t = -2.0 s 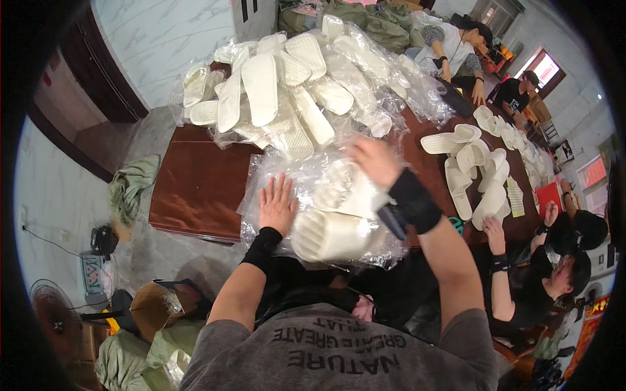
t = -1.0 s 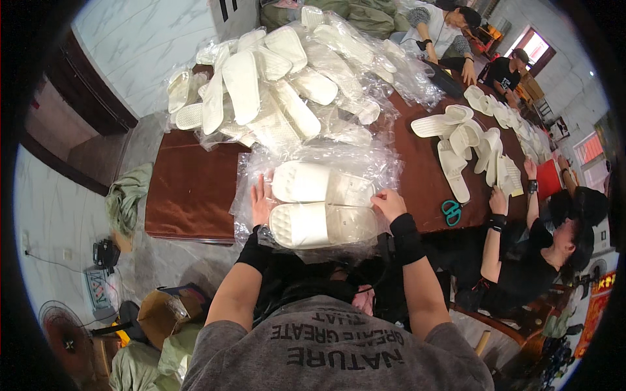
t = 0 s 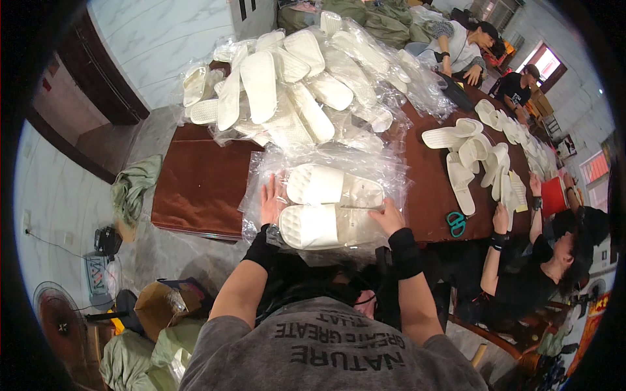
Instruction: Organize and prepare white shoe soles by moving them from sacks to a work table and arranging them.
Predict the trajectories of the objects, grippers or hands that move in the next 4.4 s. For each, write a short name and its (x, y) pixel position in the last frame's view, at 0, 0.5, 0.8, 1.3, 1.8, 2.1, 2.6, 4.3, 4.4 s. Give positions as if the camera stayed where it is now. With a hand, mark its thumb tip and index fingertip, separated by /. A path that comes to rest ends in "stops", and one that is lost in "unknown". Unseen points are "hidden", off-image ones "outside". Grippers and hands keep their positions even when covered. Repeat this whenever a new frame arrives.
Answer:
pair of white slippers: (333, 206) (328, 205) (331, 193) (319, 193) (406, 187) (404, 167) (372, 182) (436, 122) (436, 122)
left hand: (301, 204)/(289, 178) (298, 204)/(289, 182) (289, 201)/(288, 181) (262, 187)/(261, 169) (285, 199)/(282, 178) (287, 204)/(283, 182) (286, 205)/(281, 182) stops
right hand: (372, 212)/(384, 206) (367, 205)/(369, 200) (370, 199)/(367, 196) (356, 199)/(358, 197) (449, 197)/(454, 199) (467, 189)/(465, 195) (428, 177)/(428, 183) (370, 319)/(369, 316) (373, 322)/(372, 319)

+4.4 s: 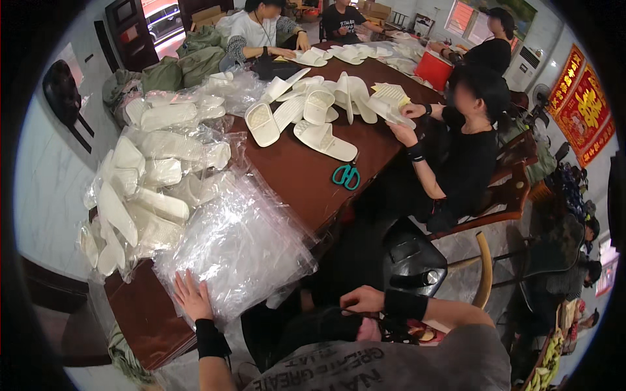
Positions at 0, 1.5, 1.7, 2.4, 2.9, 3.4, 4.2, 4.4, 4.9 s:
bagged pair of white slippers: (114, 219) (114, 219) (114, 219) (114, 219) (114, 219) (114, 219) (113, 217) (112, 206) (117, 202)
left hand: (202, 284)/(187, 272) (199, 281)/(184, 269) (197, 286)/(182, 274) (202, 284)/(186, 271) (207, 276)/(189, 265) (205, 274)/(187, 264) (142, 206)/(121, 209) (115, 215)/(119, 220) (92, 263)/(83, 239)
right hand: (344, 314)/(344, 311) (366, 256)/(365, 252) (314, 223)/(309, 216) (267, 213)/(263, 206) outside (241, 345)/(209, 335) (263, 271)/(237, 257) stops

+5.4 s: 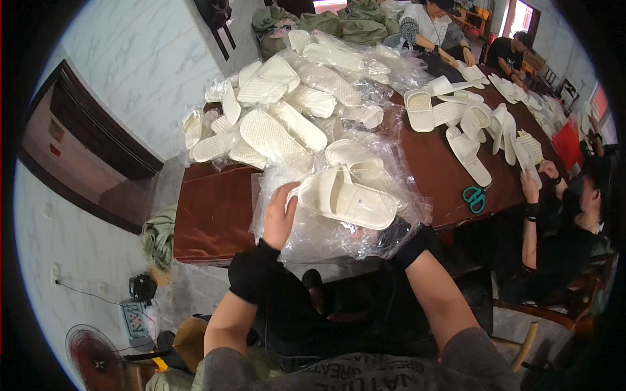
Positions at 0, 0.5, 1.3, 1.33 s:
bagged pair of white slippers: (350, 191) (374, 197) (381, 207) (381, 207)
left hand: (293, 199)/(293, 189) (288, 202)/(283, 191) (299, 218)/(296, 201) (300, 217)/(297, 201)
right hand: (357, 241)/(343, 217) (384, 217)/(375, 193) (419, 257)/(405, 253) (429, 259)/(415, 257)

